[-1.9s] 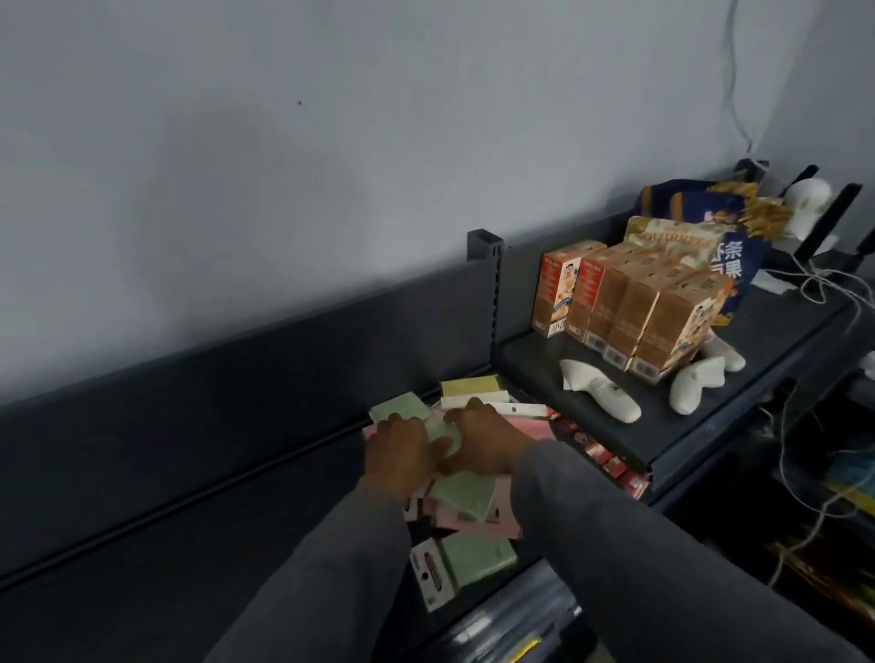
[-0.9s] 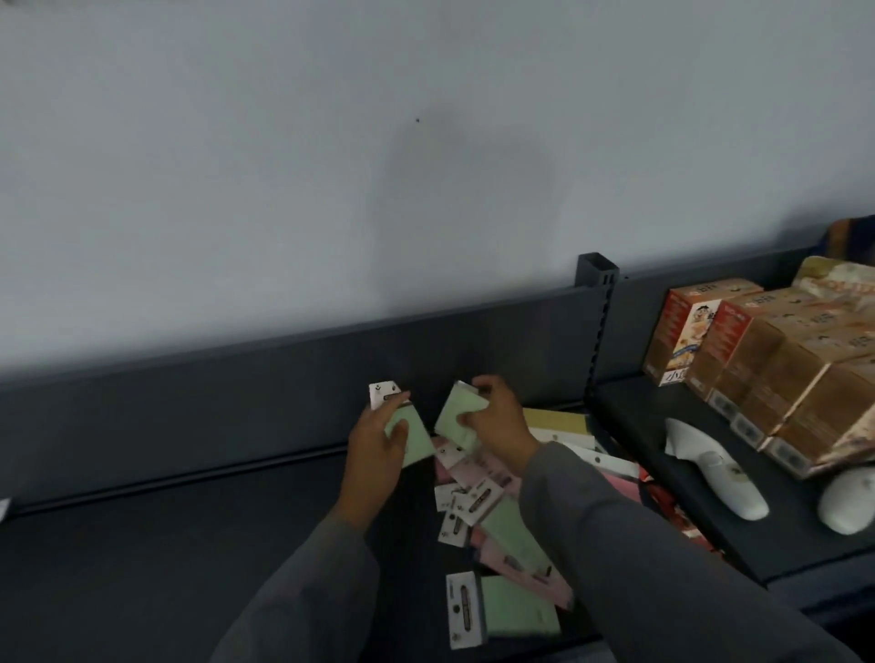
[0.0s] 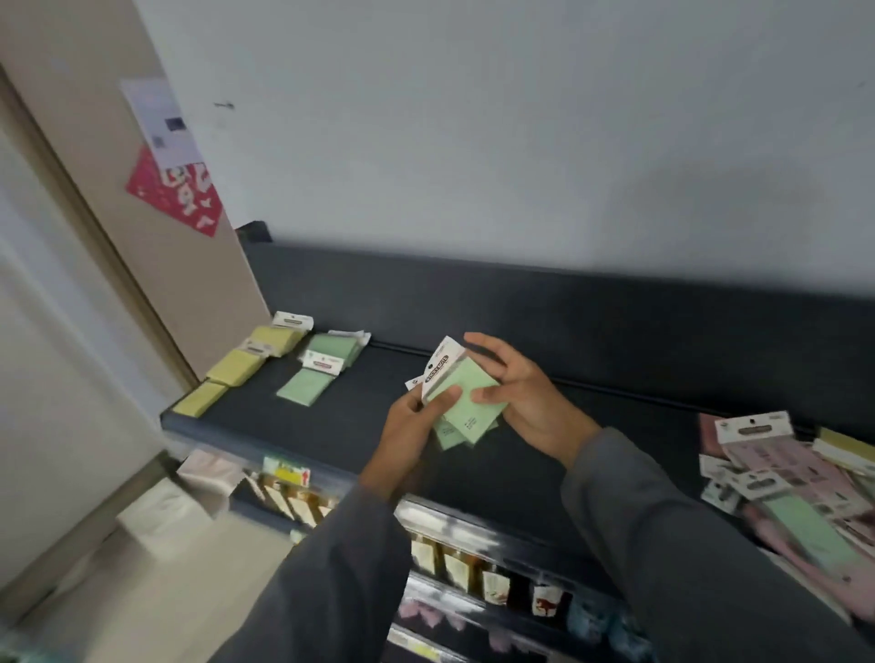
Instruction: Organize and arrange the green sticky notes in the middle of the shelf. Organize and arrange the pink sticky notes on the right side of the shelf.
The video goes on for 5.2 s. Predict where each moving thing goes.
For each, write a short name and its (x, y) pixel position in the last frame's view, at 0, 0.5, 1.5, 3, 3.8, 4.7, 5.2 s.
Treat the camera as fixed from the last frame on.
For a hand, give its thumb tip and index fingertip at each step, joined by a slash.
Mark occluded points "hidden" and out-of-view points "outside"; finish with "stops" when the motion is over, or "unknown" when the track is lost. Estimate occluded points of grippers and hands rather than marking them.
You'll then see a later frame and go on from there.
green sticky note pack: (444, 431) (275, 397) (307, 376) hidden hidden hidden hidden
green sticky note pack: (465, 394) (278, 387) (304, 371) hidden hidden hidden hidden
large pink sticky note pack: hidden hidden hidden (730, 431) (860, 392) (733, 407) (667, 419)
large pink sticky note pack: outside outside outside outside outside outside (852, 436)
left hand: (462, 395)/(459, 389) (276, 381)/(250, 338) (291, 359)/(296, 348) (819, 473)/(783, 442) (835, 395)/(853, 408) (731, 396)/(711, 382) (645, 408)/(608, 360)
right hand: (472, 402)/(464, 346) (282, 358)/(279, 343) (309, 361)/(324, 350) outside outside (825, 490)/(862, 496) (852, 446)/(867, 445)

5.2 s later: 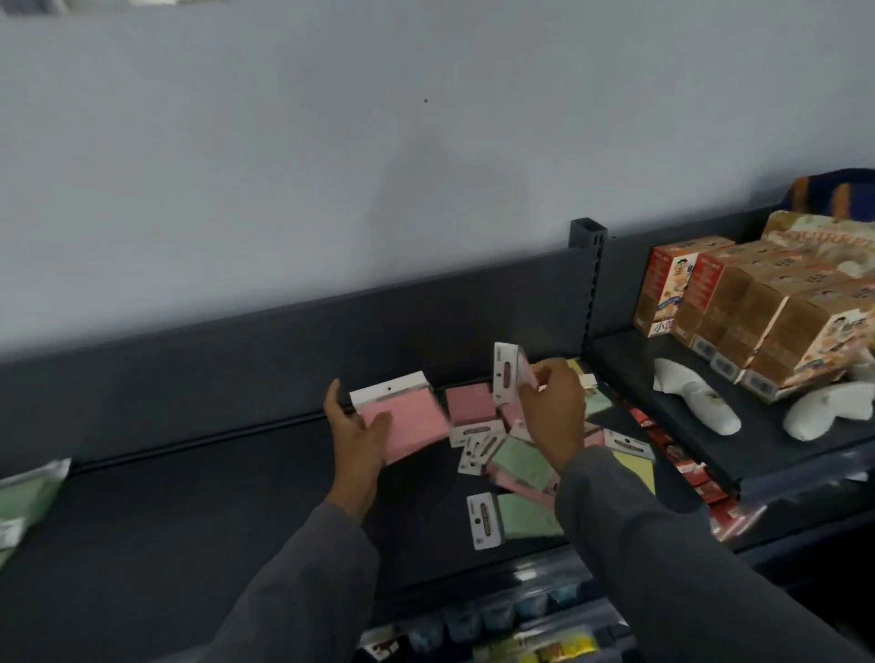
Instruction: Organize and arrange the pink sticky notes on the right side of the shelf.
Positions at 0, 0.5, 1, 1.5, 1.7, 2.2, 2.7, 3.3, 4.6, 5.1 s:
large pink sticky note pack: (403, 420) (268, 476) outside outside outside (85, 501) (133, 480) stops
large pink sticky note pack: (517, 379) (290, 431) outside outside outside (87, 500) (133, 480) stops
large pink sticky note pack: (522, 488) (522, 488) (522, 488) (522, 488) (522, 488) (522, 488) (522, 488) (522, 488) hidden (490, 367)
left hand: (385, 418)/(341, 384) (245, 461)/(262, 451) outside outside outside (44, 515)/(35, 456) (83, 470)/(112, 463) (205, 432)/(216, 411) (545, 481)/(532, 448) (478, 355)/(480, 365)
right hand: (526, 382)/(532, 378) (307, 451)/(300, 444) outside outside outside (110, 479)/(118, 477) (161, 463)/(181, 461) (221, 439)/(241, 403) (580, 461)/(597, 444) (570, 416)/(580, 438)

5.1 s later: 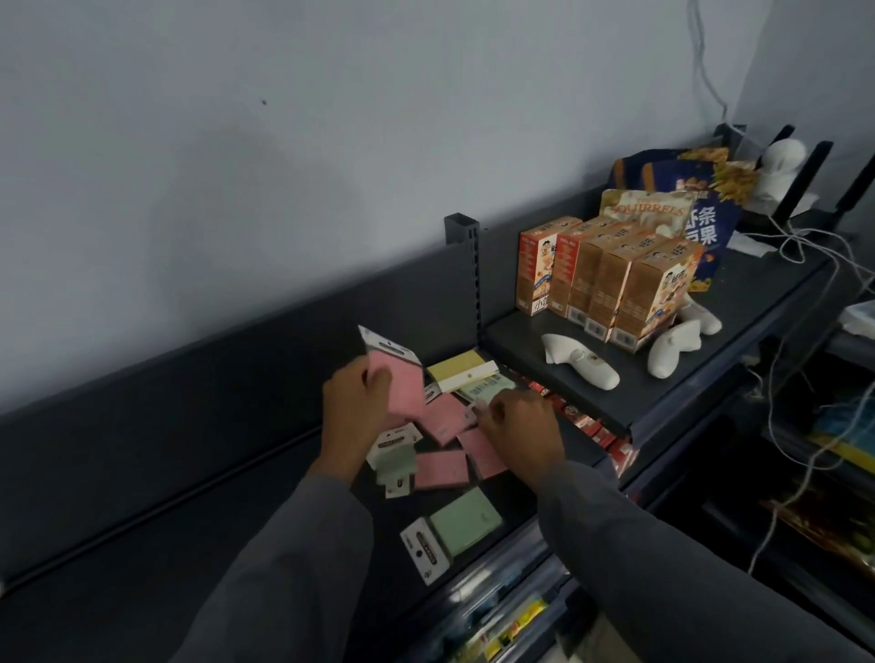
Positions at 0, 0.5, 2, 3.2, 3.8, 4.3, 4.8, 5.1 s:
large pink sticky note pack: (396, 381) (321, 419) (135, 555) outside outside outside stops
pink sticky note pack: (444, 417) (419, 414) (194, 528) outside outside outside outside outside
pink sticky note pack: (378, 423) (378, 423) (341, 435) outside outside outside outside outside
left hand: (382, 372)/(386, 381) (303, 416)/(324, 402) (164, 531)/(145, 509) outside outside outside outside outside
right hand: (483, 409)/(496, 427) (407, 441)/(439, 396) (332, 424)/(354, 410) outside outside outside outside outside

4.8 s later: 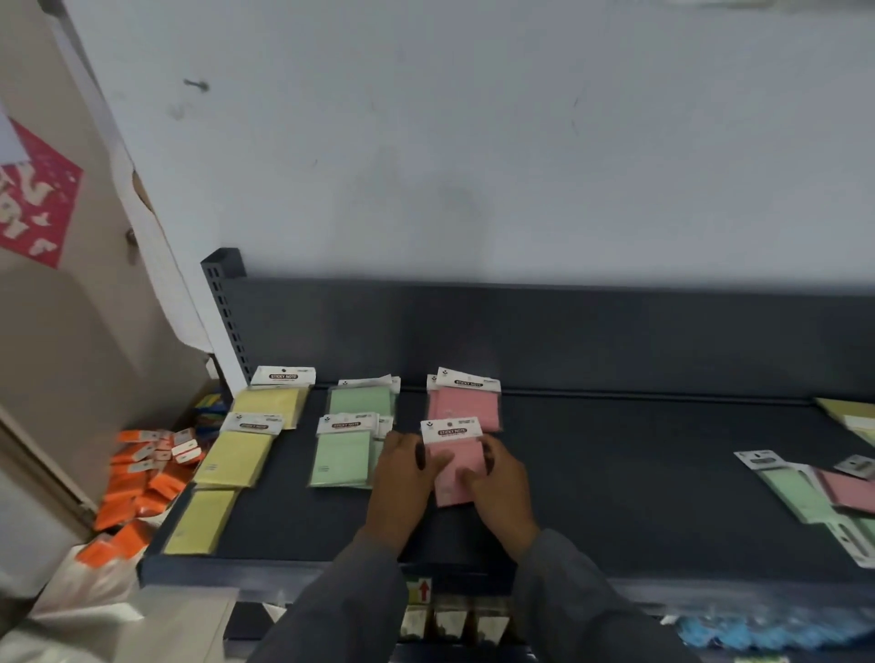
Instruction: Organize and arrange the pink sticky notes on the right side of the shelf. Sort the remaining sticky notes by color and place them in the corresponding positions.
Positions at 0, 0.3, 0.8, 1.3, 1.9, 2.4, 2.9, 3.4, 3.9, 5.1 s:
large yellow sticky note pack: (849, 411) (849, 411) (849, 411) (849, 411) (849, 411) (872, 413) (824, 376) (772, 408) (621, 456) (213, 427)
large green sticky note pack: outside outside outside outside outside outside outside (829, 384) (644, 414) (346, 382)
left hand: (448, 452)/(425, 458) (451, 448)/(440, 449) (450, 450)/(439, 447) (661, 440)/(650, 414) outside (870, 424)/outside (840, 371)/(836, 352) (771, 400)/(789, 386) (624, 445)/(621, 416) (215, 415)/(203, 399)
right hand: (465, 473)/(463, 443) (462, 482)/(472, 443) (478, 431)/(481, 408) (696, 451)/(710, 419) outside outside outside (862, 412)/(871, 369) (683, 420)/(668, 404) (369, 366)/(375, 361)

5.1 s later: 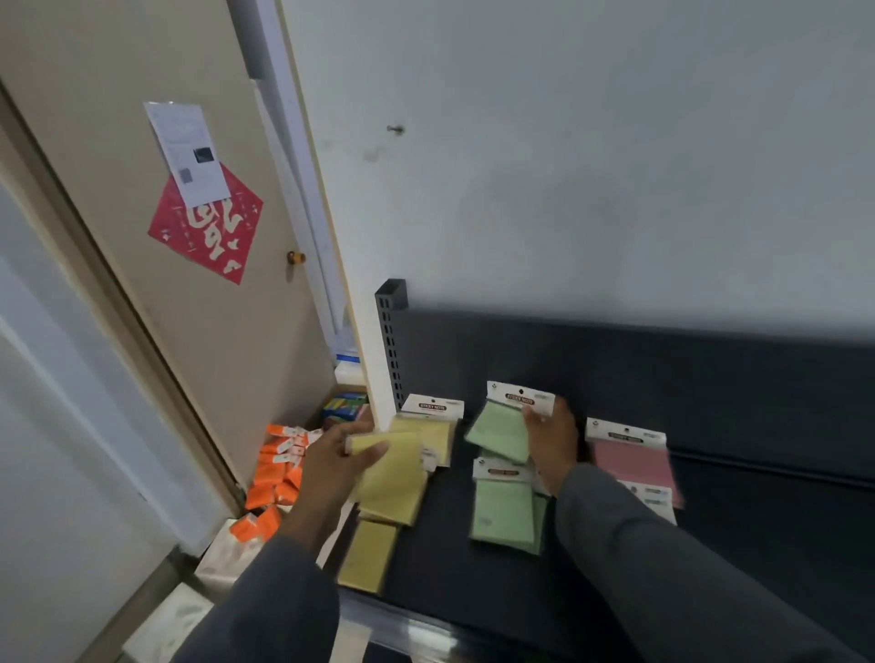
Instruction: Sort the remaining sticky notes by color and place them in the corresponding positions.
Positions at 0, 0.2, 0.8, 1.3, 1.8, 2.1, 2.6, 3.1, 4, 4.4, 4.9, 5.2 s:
large yellow sticky note pack: (386, 462) (394, 445) (420, 422) (429, 431) (421, 427) stops
large green sticky note pack: (505, 425) (505, 434) (514, 444) stops
narrow green sticky note pack: outside outside outside outside outside outside outside outside outside outside (517, 570) (477, 572)
narrow green sticky note pack: outside outside outside outside outside outside outside outside outside outside (594, 578) (524, 588)
left hand: (386, 448)/(374, 430) (389, 426)/(376, 414) (401, 396)/(398, 372) (404, 420)/(411, 408) (695, 451)/(710, 443) outside outside outside outside outside (523, 567)/(516, 511) (485, 576)/(477, 528)
right hand: (529, 409)/(535, 404) (517, 417)/(531, 406) (423, 405)/(437, 383) (429, 439)/(435, 416) (721, 488)/(704, 469) outside outside outside outside outside (600, 578)/(597, 538) (528, 586)/(529, 545)

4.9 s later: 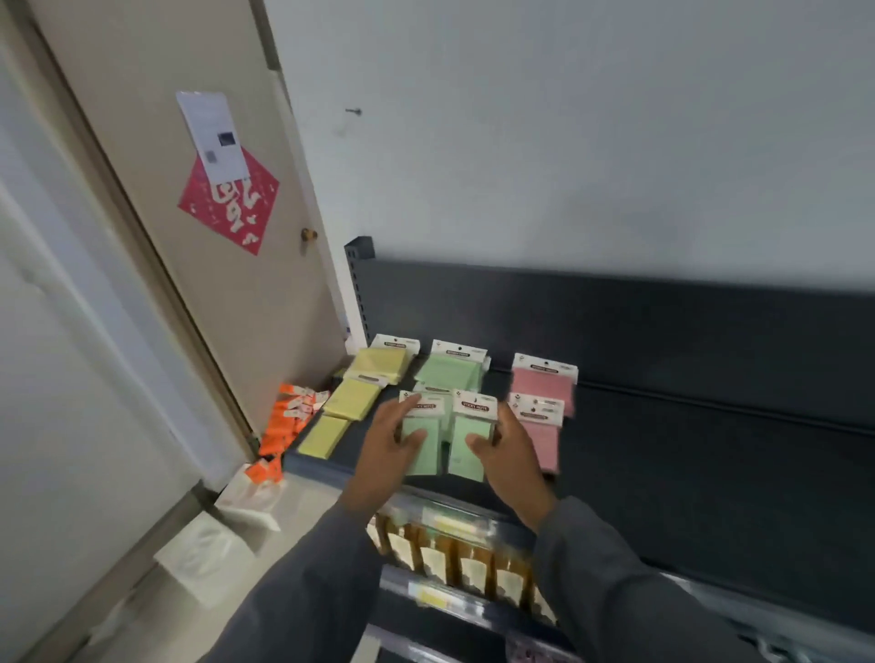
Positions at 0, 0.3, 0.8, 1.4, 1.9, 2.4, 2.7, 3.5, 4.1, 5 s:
narrow green sticky note pack: (421, 440) (401, 453) (407, 458) stops
narrow green sticky note pack: (470, 442) (424, 453) (410, 456) stops
narrow pink sticky note pack: outside outside outside outside outside outside outside (874, 447) (539, 452) (506, 476)
narrow yellow sticky note pack: outside outside outside outside outside outside outside outside (581, 433) (329, 423)
left hand: (421, 433)/(421, 396) (403, 450)/(404, 420) (387, 439)/(397, 426) (520, 413)/(523, 403) outside outside outside (861, 445)/(859, 404) (531, 452)/(531, 410) (310, 416)/(310, 424)
right hand: (471, 438)/(474, 412) (425, 448)/(430, 421) (401, 452)/(428, 408) (540, 442)/(546, 418) outside outside outside outside (599, 424)/(598, 411) (333, 410)/(340, 406)

